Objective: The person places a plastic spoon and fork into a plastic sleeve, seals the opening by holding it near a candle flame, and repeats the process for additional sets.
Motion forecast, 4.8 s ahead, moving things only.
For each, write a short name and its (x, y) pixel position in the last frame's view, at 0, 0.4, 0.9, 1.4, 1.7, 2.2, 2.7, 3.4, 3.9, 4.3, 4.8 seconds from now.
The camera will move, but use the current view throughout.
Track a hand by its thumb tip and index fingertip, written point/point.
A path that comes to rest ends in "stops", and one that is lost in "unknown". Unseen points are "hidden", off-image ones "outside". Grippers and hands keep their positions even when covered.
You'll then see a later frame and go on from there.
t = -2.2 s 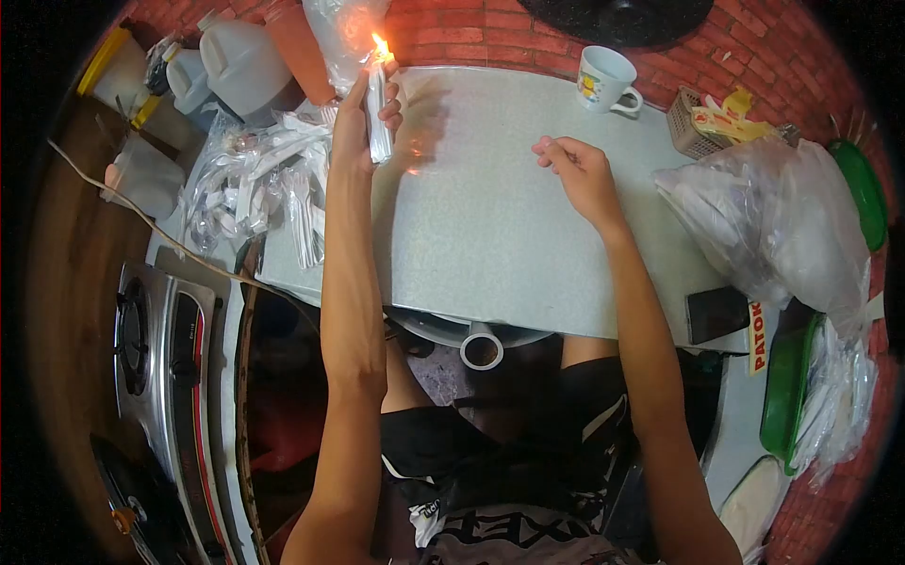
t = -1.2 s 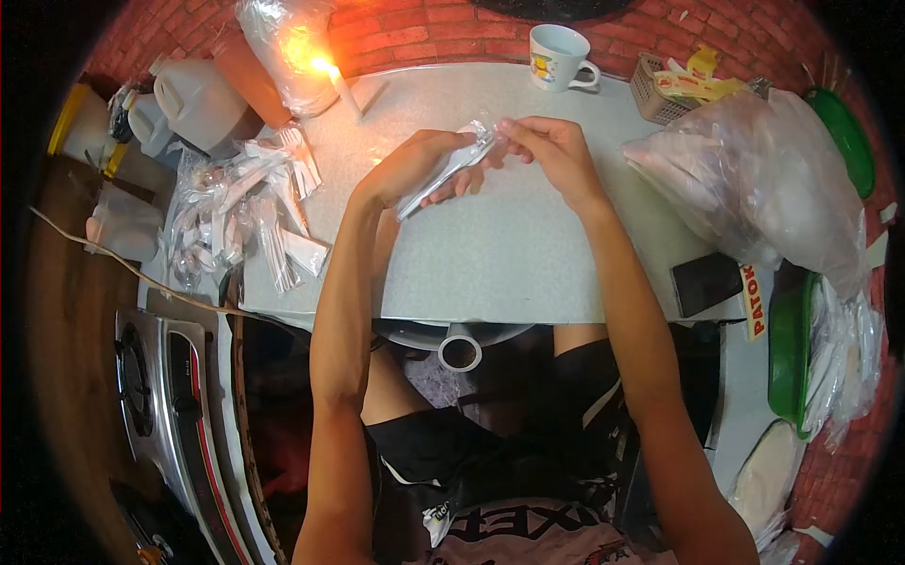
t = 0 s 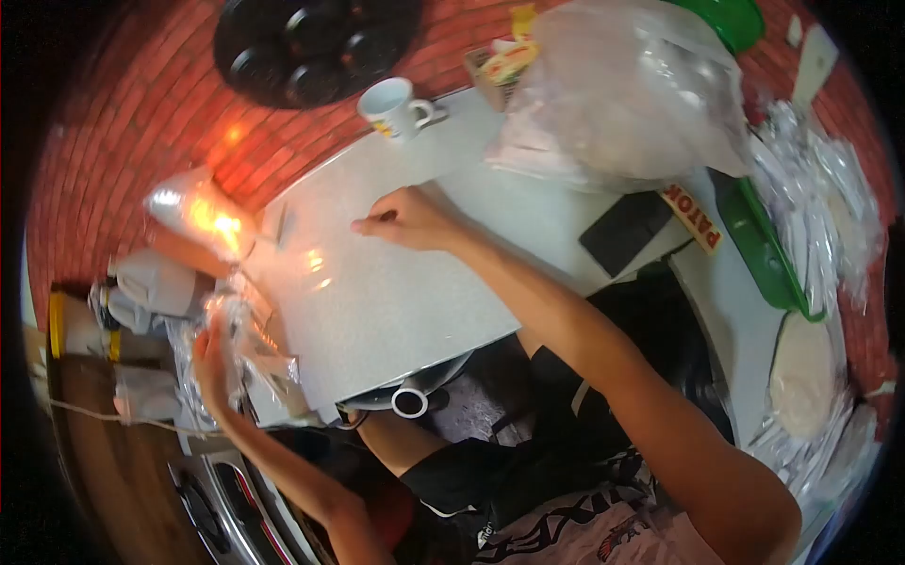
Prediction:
bunch of sleeved white plastic cutlery: (799, 198) (799, 198) (799, 198) (804, 204) (800, 205) (831, 200) hidden (384, 172) (469, 209) (486, 205) (486, 205)
left hand: (211, 321)/(222, 327) (249, 295)/(247, 289) (370, 263)/(379, 268) (374, 264)/(383, 283) (375, 263)/(385, 281) (376, 267)/(387, 289) (375, 266)/(387, 283) (351, 266)/(361, 272) (368, 263)/(377, 273) (379, 261)/(373, 236) (354, 262)/(350, 252)
right hand: (357, 226)/(389, 232) (361, 228)/(380, 231) (754, 315)/(767, 284) (777, 234)/(814, 192) (779, 238)/(810, 196) (826, 216)/(844, 205) unknown

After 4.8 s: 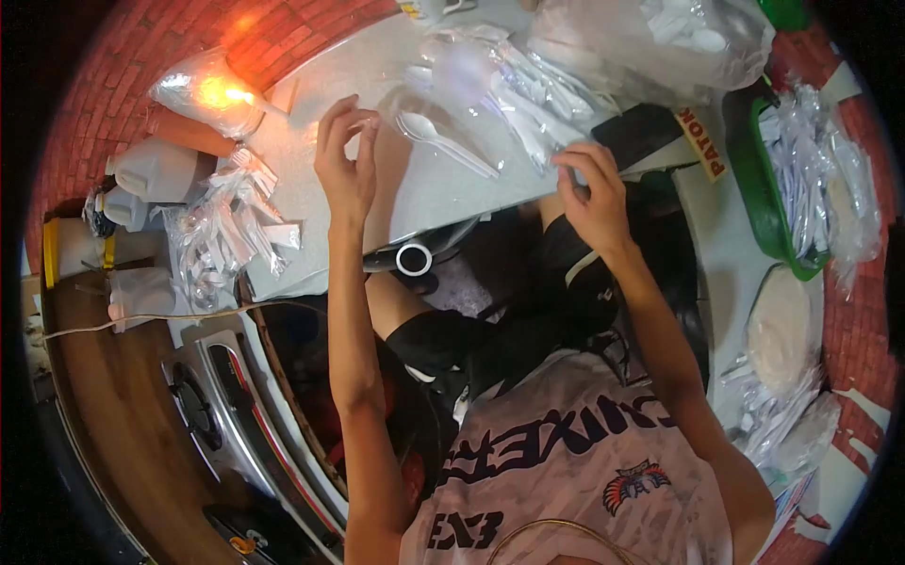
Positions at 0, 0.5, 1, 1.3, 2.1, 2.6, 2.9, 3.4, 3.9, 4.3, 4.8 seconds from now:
white plastic spoon and fork in clear sleeve: (441, 143) (410, 164) (383, 163) (317, 150) (386, 183) (381, 244) (425, 326) (423, 283) (383, 224) (379, 174) (379, 181)
left hand: (376, 120)/(373, 111) (350, 152)/(343, 141) (324, 148)/(325, 140) (287, 112)/(284, 107) (401, 150)/(400, 148) (403, 238)/(399, 233) (421, 332)/(419, 332) (425, 292)/(419, 283) (399, 230)/(394, 222) (394, 183)/(389, 181) (399, 148)/(411, 139)
right hand: (564, 172)/(563, 159) (524, 181)/(520, 170) (467, 179)/(470, 170) (460, 173)/(458, 157) (411, 81)/(403, 97) (422, 225)/(412, 211) (485, 299)/(490, 291) (476, 246)/(480, 245) (434, 177)/(430, 181) (431, 110)/(427, 110) (394, 141)/(391, 133)

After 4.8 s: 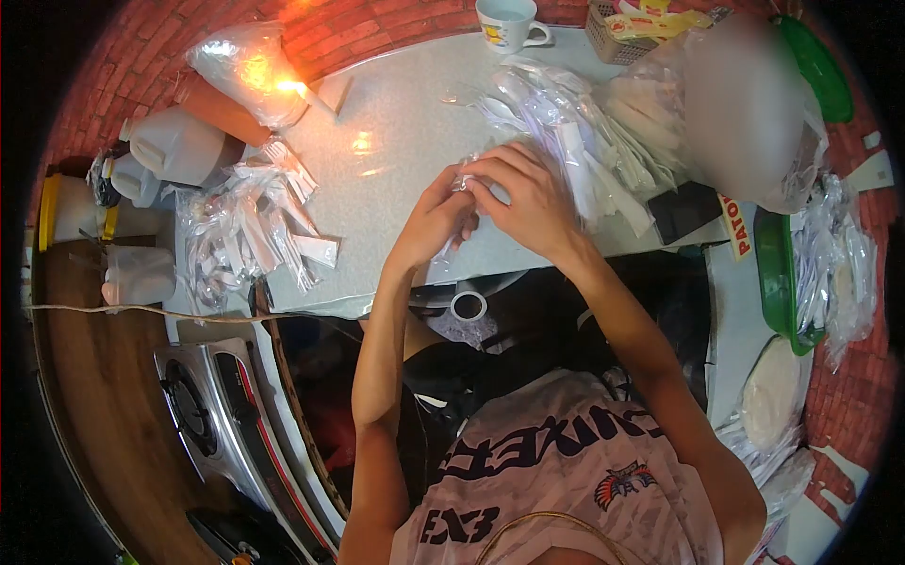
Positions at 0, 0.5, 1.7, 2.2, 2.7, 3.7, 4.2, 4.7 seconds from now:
white plastic spoon and fork in clear sleeve: (452, 223) (462, 214) (471, 202) (471, 208) (476, 214) (436, 160) (362, 178) (337, 168)
left hand: (473, 189)/(483, 179) (458, 181)/(474, 184) (448, 153)/(449, 142) (455, 164)/(460, 160) (464, 169)/(463, 161) (437, 160)/(442, 153) (363, 180)/(374, 192) (339, 169)/(351, 188)
right hand: (476, 184)/(474, 174) (500, 184)/(496, 147) (479, 149)/(473, 143) (490, 163)/(476, 164) (487, 179)/(484, 174) (450, 102)/(446, 96) (356, 136)/(359, 133) (327, 136)/(332, 126)

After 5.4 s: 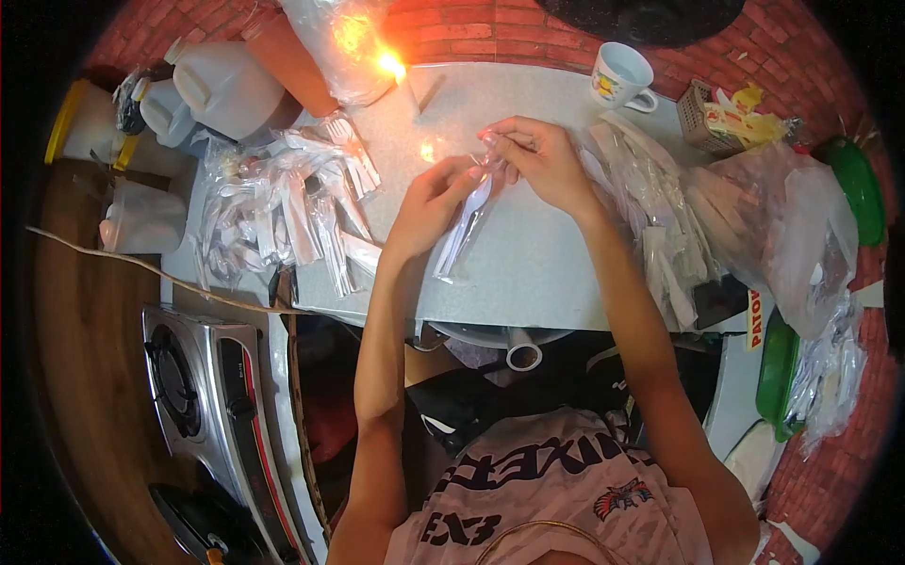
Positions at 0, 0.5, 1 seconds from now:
left hand: (479, 168)/(487, 172) (485, 158)/(486, 150) (481, 162)/(484, 152)
right hand: (493, 141)/(483, 142) (507, 165)/(506, 159) (500, 199)/(499, 191)

